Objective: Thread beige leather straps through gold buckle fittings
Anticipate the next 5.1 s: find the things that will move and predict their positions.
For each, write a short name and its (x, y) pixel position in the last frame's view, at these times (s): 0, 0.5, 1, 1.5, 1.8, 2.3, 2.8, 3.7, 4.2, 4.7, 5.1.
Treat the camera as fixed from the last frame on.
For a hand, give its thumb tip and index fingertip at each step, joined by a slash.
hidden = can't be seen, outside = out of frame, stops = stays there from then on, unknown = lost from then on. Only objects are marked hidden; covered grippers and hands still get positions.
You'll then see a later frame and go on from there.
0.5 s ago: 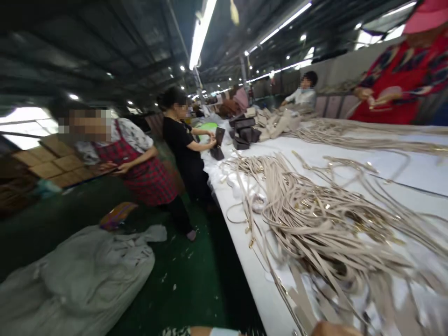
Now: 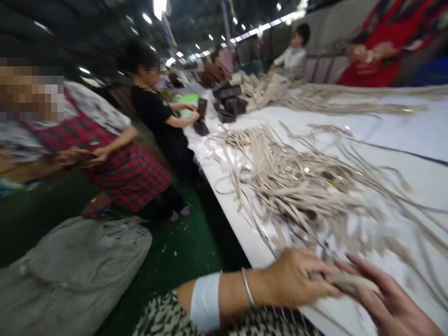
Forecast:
beige leather strap with gold buckle: (346, 281) (336, 293) (340, 310) (344, 324) (344, 332) outside (335, 321) outside outside (336, 322) (322, 316)
left hand: (351, 305)/(348, 291) (341, 310)/(330, 280) (332, 317)/(327, 303) outside/(326, 320) outside/(328, 325) outside/(327, 327) outside/(333, 321) (334, 317)/(320, 318) (288, 268)/(277, 269) (312, 302)/(319, 271) outside/(320, 323)

